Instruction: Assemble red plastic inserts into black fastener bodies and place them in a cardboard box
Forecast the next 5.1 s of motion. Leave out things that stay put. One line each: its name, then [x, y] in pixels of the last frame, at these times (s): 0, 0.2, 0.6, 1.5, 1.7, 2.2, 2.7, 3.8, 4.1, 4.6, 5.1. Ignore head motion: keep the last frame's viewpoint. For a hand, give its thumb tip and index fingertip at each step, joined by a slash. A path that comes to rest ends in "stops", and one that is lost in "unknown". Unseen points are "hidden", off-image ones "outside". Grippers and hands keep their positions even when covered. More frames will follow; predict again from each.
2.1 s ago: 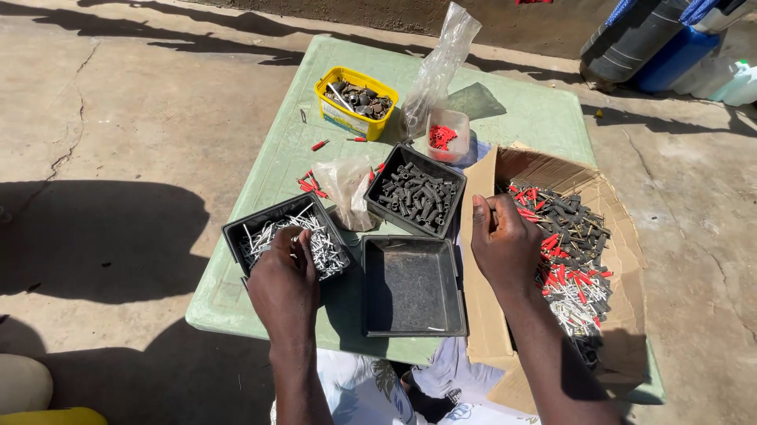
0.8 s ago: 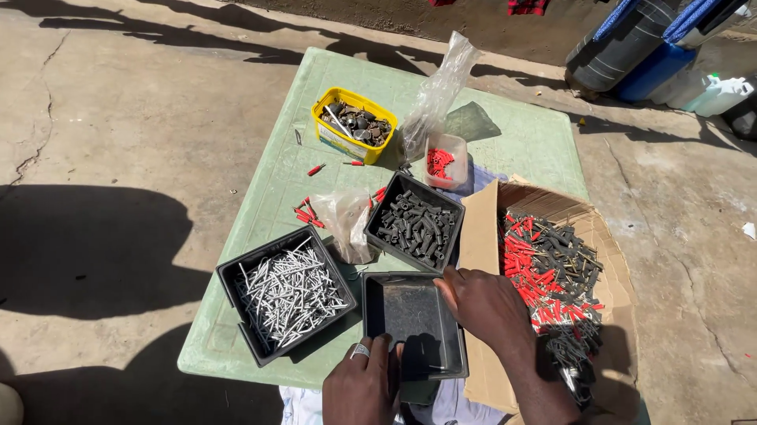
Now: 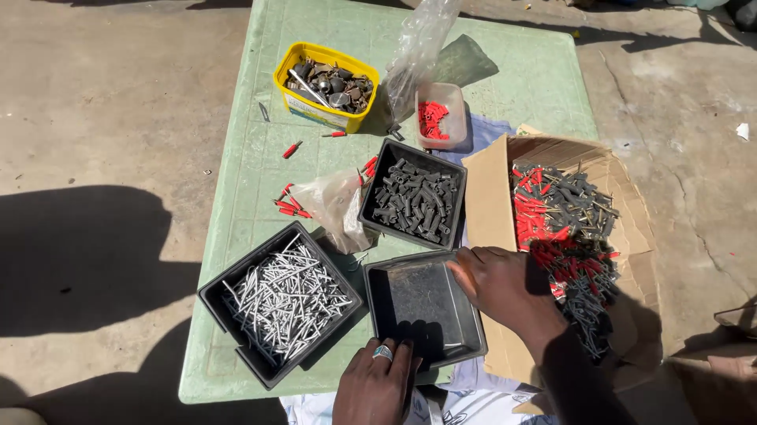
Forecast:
red plastic insert with pin: hidden hidden hidden hidden hidden hidden hidden outside [517, 409] [484, 389] [490, 403]
black fastener body: hidden hidden hidden hidden hidden hidden hidden [515, 422] [495, 407] [485, 394] [498, 406]
left hand: [418, 358]/[406, 343] [418, 360]/[405, 344] [423, 353]/[416, 345] [428, 361]/[421, 359] [425, 357]/[417, 348] [438, 322]/[418, 324] [447, 228]/[433, 223] [511, 424]/[517, 409] [497, 404]/[480, 391] [493, 398]/[463, 372] [501, 410]/[483, 385]
right hand: [450, 265]/[462, 264] [438, 326]/[461, 325] [480, 372]/[500, 376] [541, 272]/[543, 264] [565, 263]/[561, 250] [579, 265]/[580, 255] [590, 266]/[590, 260] outside/[546, 422] [535, 414]/[513, 407] [494, 397]/[481, 385] [487, 401]/[474, 398]

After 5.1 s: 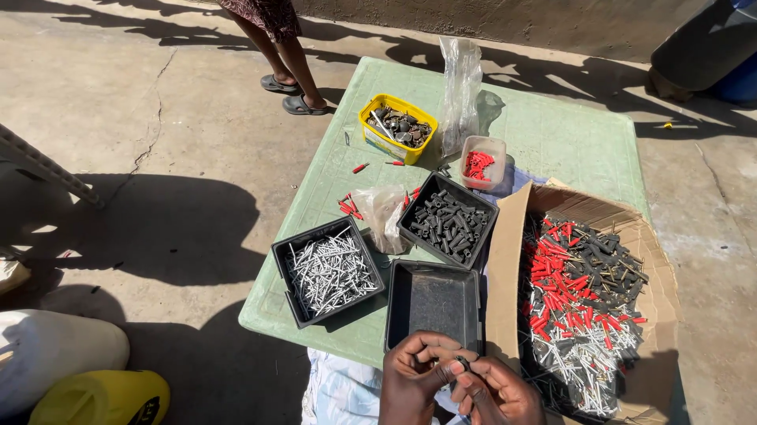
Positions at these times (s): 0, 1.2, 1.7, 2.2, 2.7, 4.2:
red plastic insert with pin: [461, 368] [473, 381] [474, 386] [468, 382] [464, 385] [450, 370]
black fastener body: [462, 361] [465, 370] [465, 380] [459, 381] [459, 380] [454, 369]
left hand: [463, 361]/[456, 345] [463, 369]/[466, 366] [462, 369]/[463, 376] [457, 368]/[457, 376] [448, 376]/[451, 380] [446, 373]/[444, 358]
right hand: [462, 374]/[453, 374] [475, 386]/[473, 375] [466, 390]/[467, 382] [481, 392]/[475, 381] [476, 393]/[470, 382] [466, 395]/[465, 390]

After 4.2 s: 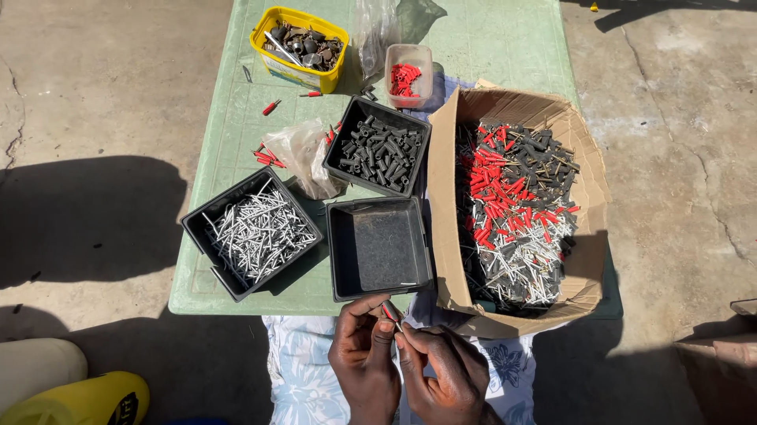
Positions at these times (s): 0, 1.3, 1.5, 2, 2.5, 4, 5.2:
red plastic insert with pin: [389, 313] [403, 289] [425, 301] [431, 317] [436, 315] [427, 315] [380, 281]
black fastener body: [393, 311] [396, 279] [418, 290] [423, 305] [432, 308] [426, 311] [377, 277]
left hand: [387, 316]/[385, 300] [394, 284]/[384, 263] [421, 298]/[413, 278] [425, 310]/[418, 287] [433, 316]/[417, 281] [430, 319]/[429, 302] [386, 288]/[381, 262]
right hand: [405, 336]/[405, 331] [470, 336]/[468, 329] [453, 336]/[455, 324] [446, 334]/[438, 333] [445, 329]/[437, 332] [436, 337]/[427, 345] [425, 334]/[420, 345]

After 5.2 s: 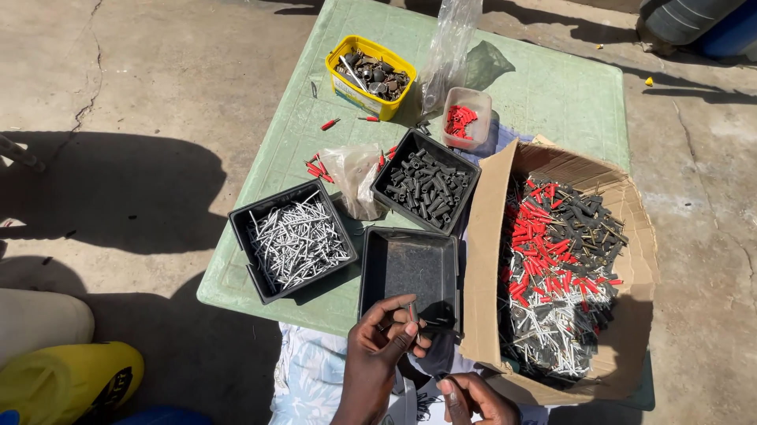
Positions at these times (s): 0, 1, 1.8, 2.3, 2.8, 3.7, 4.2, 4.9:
red plastic insert with pin: [413, 315] [418, 322] [443, 278] stops
black fastener body: [412, 311] [416, 317] [443, 273] stops
red plastic insert with pin: hidden hidden hidden hidden hidden [545, 337] [543, 326] [563, 278]
left hand: [418, 324]/[415, 296] [425, 329]/[421, 311] [392, 279]/[388, 260] [367, 311]/[365, 303] [394, 310]/[394, 300] [518, 307]/[519, 301] [425, 308]/[432, 309] [408, 287]/[413, 291]
right hand: [445, 380]/[437, 390] [450, 386]/[444, 384] [488, 414]/[481, 420] [585, 267]/[578, 259] [545, 256]/[552, 257] [543, 342]/[536, 330] [542, 320]/[549, 317] [569, 279]/[572, 283]

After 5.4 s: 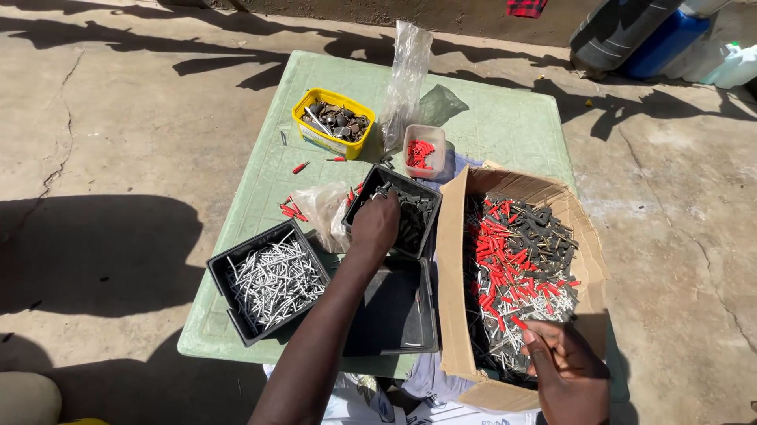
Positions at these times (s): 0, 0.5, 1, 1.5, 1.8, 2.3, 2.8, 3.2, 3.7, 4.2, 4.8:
red plastic insert with pin: [519, 323] [447, 344] [429, 343] [431, 341] [443, 339] [443, 366] [442, 374] [436, 375] [428, 377] [429, 386] hidden
black fastener body: hidden [414, 319] [410, 341] [421, 348] [429, 356] [428, 356] [436, 370] [431, 373] [418, 376] [423, 384] hidden
left hand: [386, 212]/[389, 204] [408, 318]/[406, 313] [421, 345]/[415, 328] [432, 354]/[428, 336] [441, 363]/[435, 349] [432, 355]/[427, 344] [432, 363]/[433, 367] [432, 365]/[433, 383] [412, 364]/[411, 378] [424, 382]/[420, 382] [390, 322]/[385, 323]
right hand: [531, 334]/[526, 326] [463, 348]/[454, 341] [437, 352]/[439, 344] [445, 355]/[443, 347] [449, 356]/[454, 348] [453, 371]/[452, 364] [451, 376]/[451, 362] [446, 381]/[441, 372] [444, 386]/[442, 364] [428, 393]/[428, 383] [517, 289]/[517, 287]

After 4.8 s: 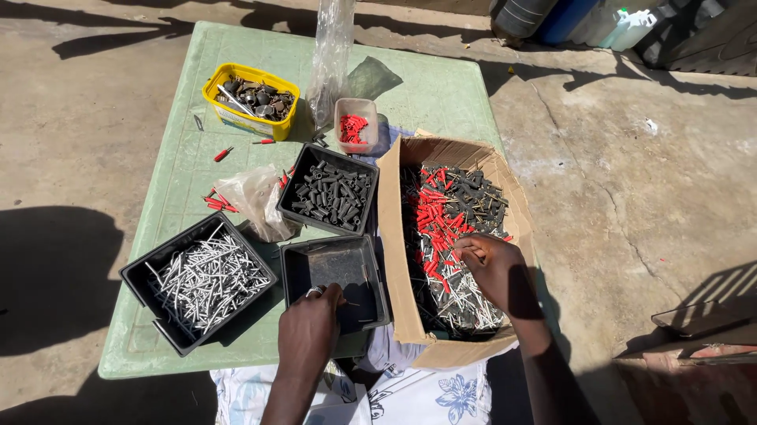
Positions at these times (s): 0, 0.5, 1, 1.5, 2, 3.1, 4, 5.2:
red plastic insert with pin: hidden hidden [463, 243] [472, 265] [474, 261] [386, 281] [389, 291] [366, 288]
black fastener body: hidden hidden hidden hidden hidden [351, 266] [366, 298] [347, 289]
left hand: [339, 302]/[334, 304] [336, 304]/[330, 301] [316, 233]/[317, 232] [334, 201]/[336, 191] [351, 217]/[353, 206] [351, 270]/[363, 262] [362, 306]/[372, 286] [342, 287]/[346, 276]
right hand: [456, 250]/[456, 248] [456, 248]/[449, 251] [461, 250]/[467, 245] [469, 279]/[470, 248] [468, 274]/[474, 242] [394, 286]/[393, 282] [407, 295]/[399, 289] [379, 290]/[375, 288]

